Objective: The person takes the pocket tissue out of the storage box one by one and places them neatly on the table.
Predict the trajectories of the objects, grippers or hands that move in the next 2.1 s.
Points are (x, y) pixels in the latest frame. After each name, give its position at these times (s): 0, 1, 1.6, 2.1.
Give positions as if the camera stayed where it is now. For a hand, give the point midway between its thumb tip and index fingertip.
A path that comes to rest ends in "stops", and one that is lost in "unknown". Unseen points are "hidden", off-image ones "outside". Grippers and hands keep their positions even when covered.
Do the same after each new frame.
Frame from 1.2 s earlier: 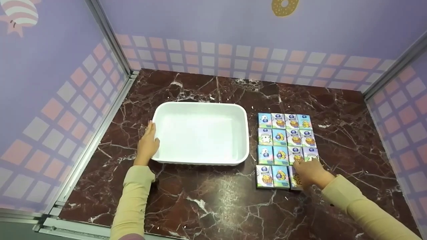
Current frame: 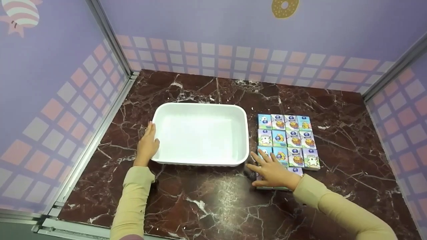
left hand: (154, 128) (154, 130) (178, 112) (191, 102)
right hand: (248, 172) (252, 170) (263, 135) (265, 114)

